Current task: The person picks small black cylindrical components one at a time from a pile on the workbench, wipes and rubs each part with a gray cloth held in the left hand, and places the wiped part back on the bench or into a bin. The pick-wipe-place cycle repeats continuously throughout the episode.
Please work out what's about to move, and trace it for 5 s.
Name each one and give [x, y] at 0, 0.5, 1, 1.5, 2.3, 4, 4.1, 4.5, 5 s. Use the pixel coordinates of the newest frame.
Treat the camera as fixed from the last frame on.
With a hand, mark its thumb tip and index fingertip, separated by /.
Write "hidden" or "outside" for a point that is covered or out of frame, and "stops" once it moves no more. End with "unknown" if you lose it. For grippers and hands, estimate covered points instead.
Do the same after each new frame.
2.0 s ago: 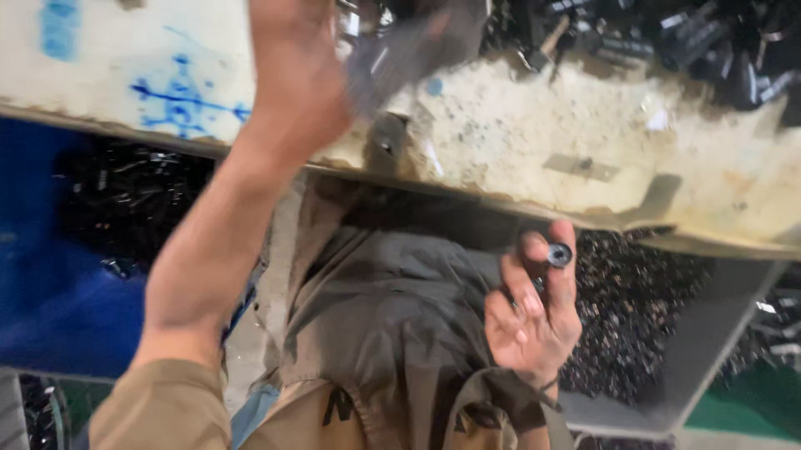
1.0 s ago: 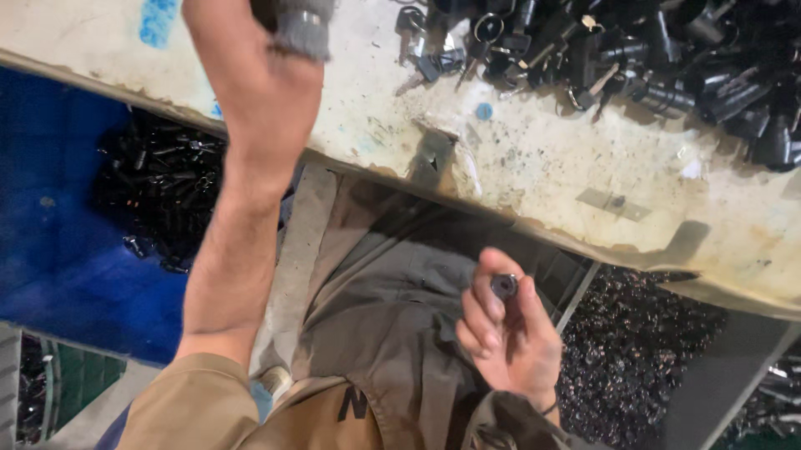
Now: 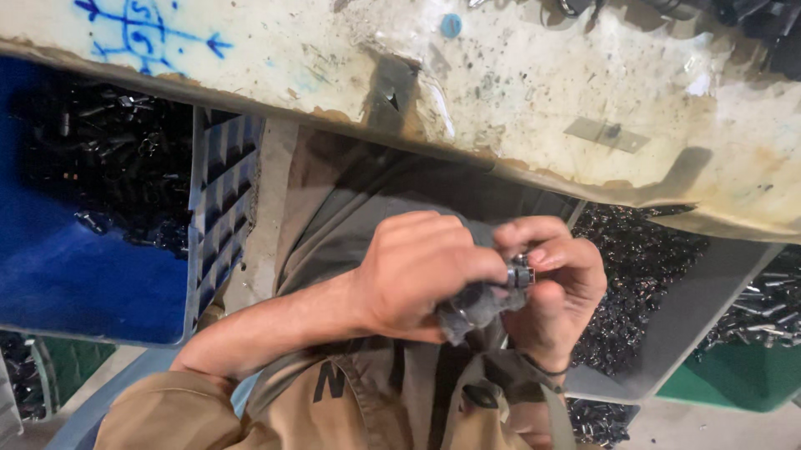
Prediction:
gray cloth: [476, 310] [464, 337] [169, 123] outside [502, 292] hidden [521, 189] [590, 118] [681, 54]
small round black switch insert: hidden hidden [523, 224] [522, 262] [576, 288] hidden hidden hidden hidden
handful of small switch inserts: hidden hidden hidden hidden hidden hidden [589, 274] [628, 277] [672, 303]
left hand: [487, 313]/[490, 268] [457, 334]/[528, 211] [170, 147]/[104, 18] outside [496, 294]/[536, 182] unknown
right hand: [547, 292]/[540, 267] [482, 302]/[493, 281] [552, 220]/[532, 188] [558, 264]/[517, 245] [580, 317]/[603, 289] [571, 229]/[583, 207] [624, 257]/[627, 239] [661, 267]/[673, 245] [723, 305]/[720, 290]

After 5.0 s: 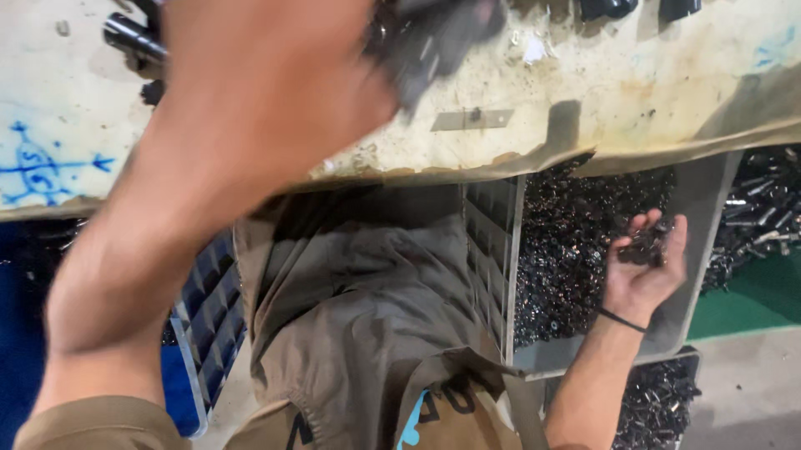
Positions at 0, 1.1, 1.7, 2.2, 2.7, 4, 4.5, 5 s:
gray cloth: [432, 50] [430, 337] [120, 230] [92, 163] [69, 104] [402, 352] [134, 203] [101, 75]
small round black switch insert: hidden hidden hidden [441, 234] [450, 216] hidden hidden hidden
handful of small switch inserts: [645, 244] hidden [466, 271] [447, 284] [455, 273] hidden [438, 277] [438, 279]
left hand: [392, 80]/[386, 22] [417, 357]/[453, 224] [127, 245]/[43, 159] unknown
right hand: [690, 231]/[683, 217] [442, 302]/[445, 284] [474, 212]/[446, 225] [465, 226]/[424, 204] [477, 223]/[463, 208] [418, 313]/[413, 289] [449, 218]/[417, 225] [468, 230]/[437, 226]

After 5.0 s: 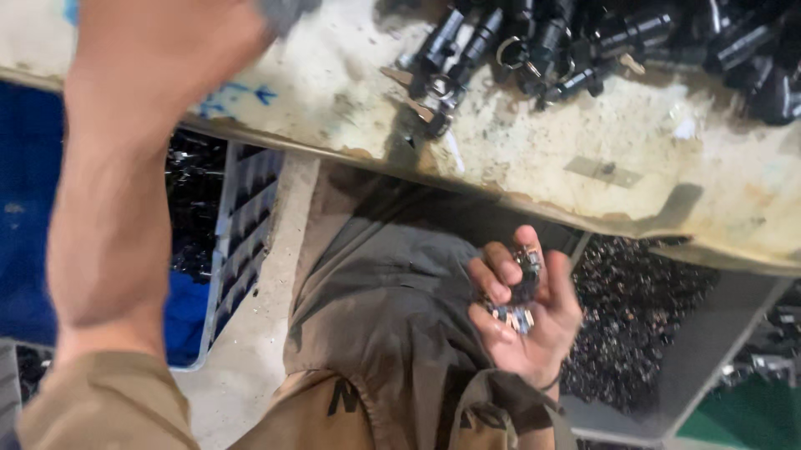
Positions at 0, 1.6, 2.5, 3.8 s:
gray cloth: [285, 13] [415, 40] [488, 351] [257, 243]
small round black switch insert: hidden [561, 268] [508, 307] hidden
handful of small switch inserts: [516, 306] [540, 326] hidden [546, 284]
left hand: [250, 28]/[245, 14] [399, 35]/[391, 21] [508, 344]/[546, 229] [251, 253]/[231, 162]
right hand: [561, 271]/[532, 258] [593, 274]/[550, 235] [509, 321]/[532, 308] [603, 263]/[567, 247]

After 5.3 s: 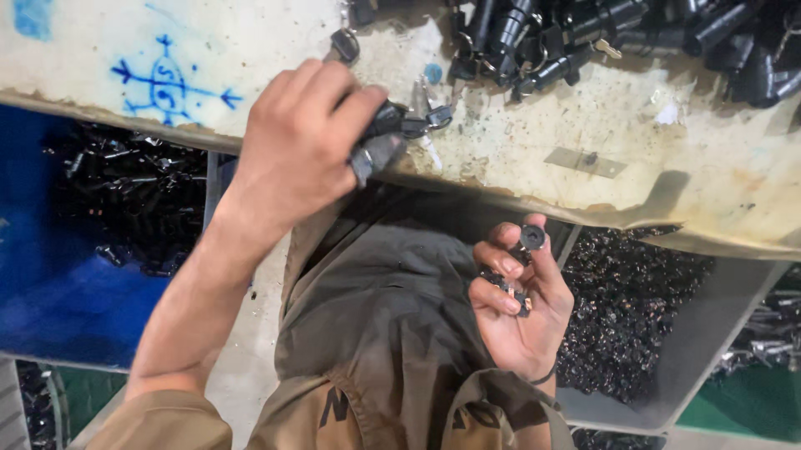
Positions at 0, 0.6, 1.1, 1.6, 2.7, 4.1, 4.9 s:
gray cloth: [376, 156] [466, 344] [364, 300] hidden hidden [261, 262] [333, 124]
black lock cylinder: [386, 121] [467, 300] hidden hidden hidden hidden hidden
small round black switch insert: [532, 236] [482, 297] hidden hidden hidden hidden hidden
handful of small switch inserts: [511, 292] hidden hidden [509, 324] [520, 320] hidden hidden
left hand: [383, 124]/[378, 92] [474, 336]/[520, 221] [350, 297]/[402, 191] [410, 24]/outside [437, 27]/outside [290, 275]/[288, 162] [378, 107]/[356, 60]
right hand: [550, 247]/[544, 224] [486, 306]/[499, 291] [477, 290]/[482, 264] [552, 278]/[522, 235] [555, 273]/[541, 262] [605, 288]/[579, 270] [559, 281]/[537, 262]

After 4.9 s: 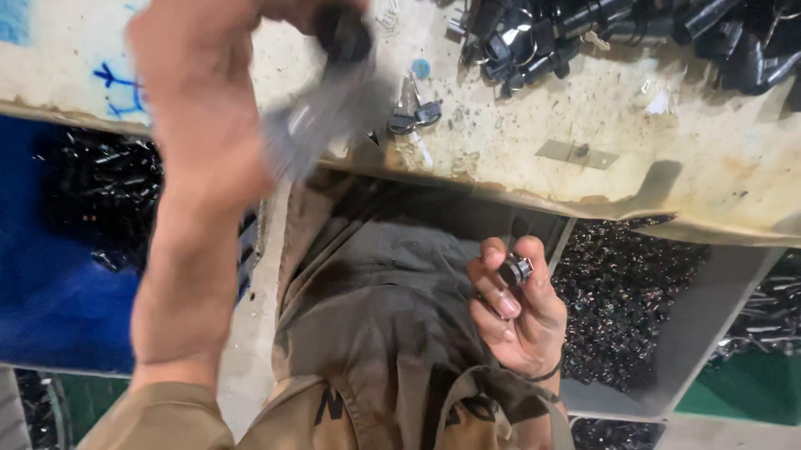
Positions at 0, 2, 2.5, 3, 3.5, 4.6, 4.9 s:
gray cloth: [319, 122] [244, 35] [472, 347] [209, 257] hidden [465, 302] [457, 341]
small round black switch insert: hidden [540, 255] [487, 297] hidden hidden hidden hidden
small round black switch insert: hidden hidden hidden [563, 224] [546, 276] [521, 302] hidden
left hand: [365, 104]/[340, 57] [269, 33]/outside [460, 351]/[516, 231] [223, 269]/[191, 169] unknown
right hand: [554, 274]/[532, 256] [567, 269]/[550, 240] [497, 302]/[507, 291] [580, 239]/[579, 198] [555, 283]/[549, 257] [525, 312]/[545, 294] [466, 311]/[475, 284]

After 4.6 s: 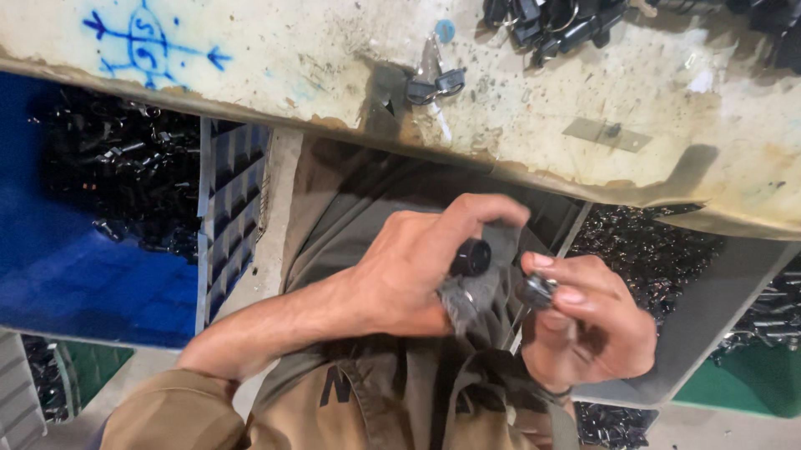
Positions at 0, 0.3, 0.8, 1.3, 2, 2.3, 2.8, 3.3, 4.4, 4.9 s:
gray cloth: [478, 288] [467, 328] [245, 217] [355, 111] outside outside [448, 248] [457, 275] [400, 213] [370, 195]
black lock cylinder: hidden hidden hidden hidden outside outside [450, 208] [463, 242] hidden hidden
handful of small switch inserts: hidden hidden hidden hidden [694, 310] [719, 327] [541, 281] hidden [514, 264] [497, 274]
left hand: [496, 298]/[511, 210] [451, 327]/[527, 205] [282, 219]/[240, 99] unknown
right hand: [542, 301]/[564, 284] [478, 296]/[490, 270] [656, 241]/[663, 233] [549, 226]/[539, 222] [707, 298]/[728, 287] [781, 330]/[784, 302] [575, 248]/[546, 220] [499, 226]/[512, 216] [546, 218]/[513, 202] [532, 239]/[496, 214]

